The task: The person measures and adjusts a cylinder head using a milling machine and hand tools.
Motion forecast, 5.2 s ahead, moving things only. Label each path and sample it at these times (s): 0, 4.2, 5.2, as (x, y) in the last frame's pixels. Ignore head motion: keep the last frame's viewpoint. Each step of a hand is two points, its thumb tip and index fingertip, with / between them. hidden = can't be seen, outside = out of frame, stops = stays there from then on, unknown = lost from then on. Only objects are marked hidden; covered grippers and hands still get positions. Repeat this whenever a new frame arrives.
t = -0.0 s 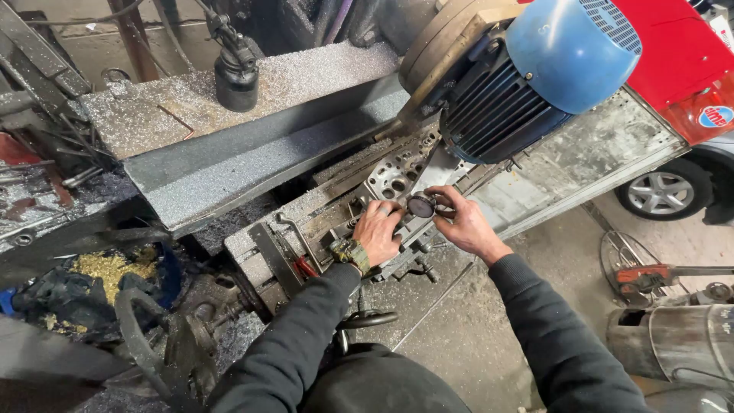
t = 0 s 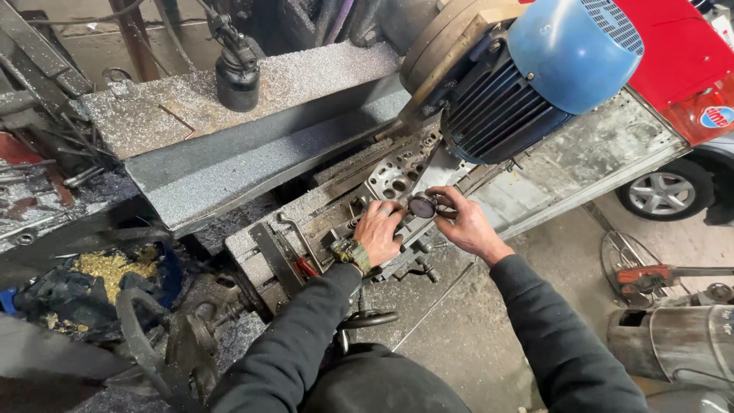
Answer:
dial indicator on flat metal arm: (421, 206) (412, 219) (412, 219)
small dark metal handwheel: (367, 320) (364, 301) (365, 309)
left hand: (397, 236)/(401, 211) (339, 303)/(343, 299) (359, 298)/(357, 292)
right hand: (438, 218)/(430, 190) (346, 306)/(351, 300) unknown

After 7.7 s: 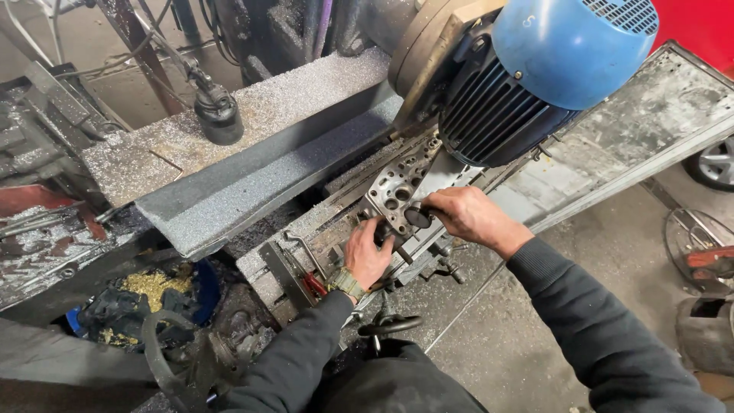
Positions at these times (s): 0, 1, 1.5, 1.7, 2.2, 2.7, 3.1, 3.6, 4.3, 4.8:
dial indicator on flat metal arm: (419, 216) (385, 190) (376, 177) (374, 175) (374, 175) (369, 173) (367, 174) (379, 172) stops
left hand: (391, 238)/(379, 219) (386, 238)/(377, 211) (386, 238)/(377, 213) (386, 237)/(376, 211) (384, 231)/(370, 197) (383, 234)/(369, 196) (377, 238)/(367, 196) (376, 236)/(369, 198) (377, 234)/(368, 199) (372, 230)/(368, 198)
right hand: (438, 213)/(427, 205) (399, 187)/(396, 178) (391, 173)/(390, 164) (389, 171)/(387, 162) (390, 171)/(387, 160) (386, 170)/(382, 158) (384, 169)/(380, 159) (395, 190)/(385, 152) stops

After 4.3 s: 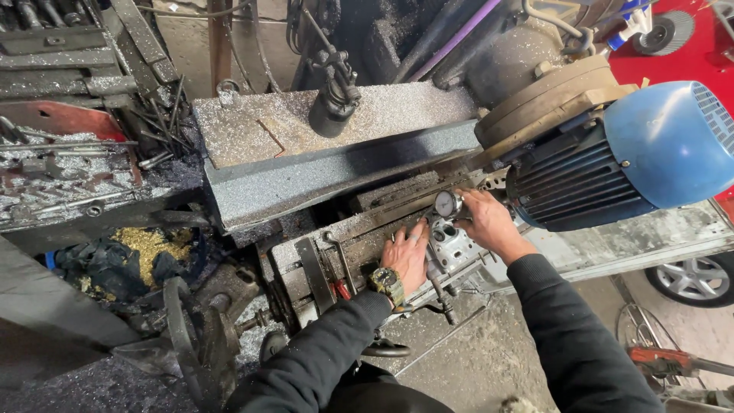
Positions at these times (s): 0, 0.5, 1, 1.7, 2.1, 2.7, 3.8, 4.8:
dial indicator on flat metal arm: (446, 203) (445, 206) (445, 207) (446, 209) (451, 212) (451, 215) (459, 234) (455, 227)
left hand: (422, 262)/(424, 227) (419, 257)/(423, 226) (417, 252)/(420, 225) (415, 250)/(417, 228) (417, 231)/(415, 203) (419, 227)/(431, 202) (422, 242)/(436, 219) (416, 236)/(434, 212)
right hand: (456, 225)/(457, 188) (458, 229)/(459, 192) (455, 231)/(462, 199) (458, 232)/(461, 200) (473, 223)/(470, 192) (463, 214)/(466, 207) (472, 235)/(473, 227) (467, 227)/(471, 222)

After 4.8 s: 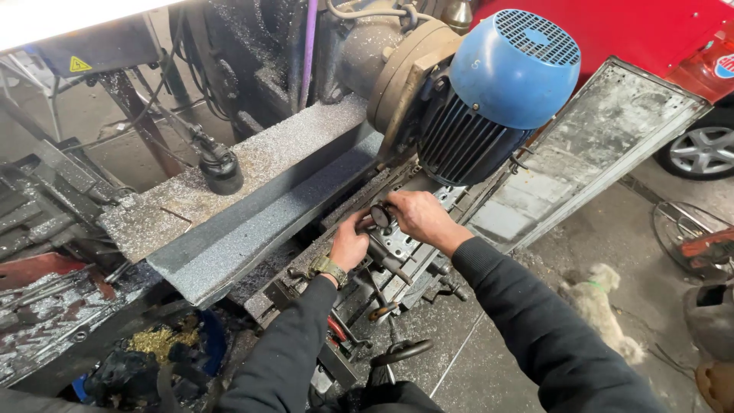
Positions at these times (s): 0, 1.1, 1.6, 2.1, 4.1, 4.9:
right hand: (390, 212)/(392, 206) (294, 237)/(286, 227) unknown

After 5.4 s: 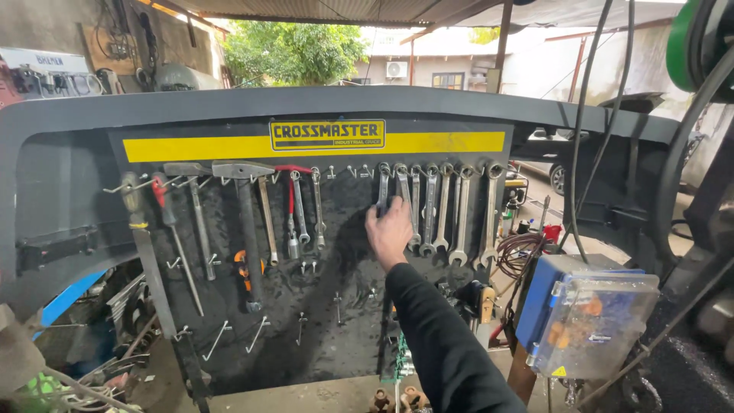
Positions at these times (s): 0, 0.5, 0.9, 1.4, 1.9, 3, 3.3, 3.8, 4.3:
silver combination wrench: (404, 187) (395, 221) (419, 175) outside hidden outside outside outside outside
second silver combination wrench: (430, 209) (430, 209) (432, 180) outside hidden outside outside outside outside
right hand: (371, 206)/(390, 200) (383, 196)/(384, 196) (414, 184)/(413, 171) outside unknown

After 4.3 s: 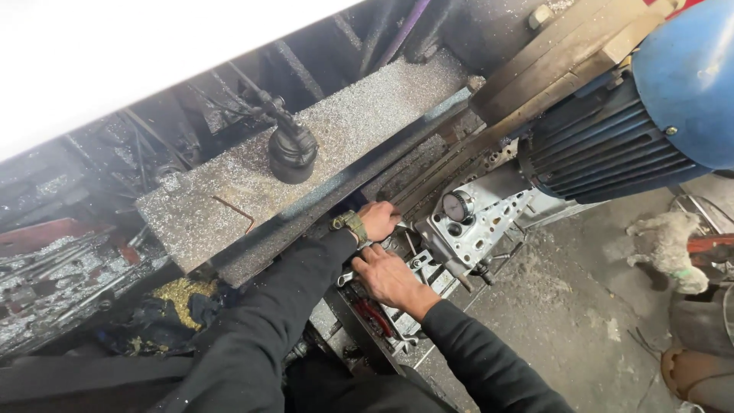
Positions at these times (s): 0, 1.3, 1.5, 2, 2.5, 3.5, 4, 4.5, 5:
second silver combination wrench: (349, 276) (388, 243) (382, 247) (388, 239) (380, 245) (364, 258) (370, 255) hidden hidden
left hand: (399, 218)/(398, 214) (389, 220)/(390, 218) (388, 223)/(389, 217) (391, 223)/(382, 223) (389, 218)/(382, 220) (383, 214)/(379, 216) (385, 233)/(376, 220) (394, 251)/(380, 214) (399, 250)/(377, 213)
right hand: (358, 276)/(359, 267) (371, 259)/(385, 255) (367, 260)/(374, 264) (360, 250)/(370, 263) (355, 241)/(357, 241) (366, 273)/(372, 267) (368, 277)/(379, 264) (366, 283)/(380, 265) (369, 282)/(384, 263)

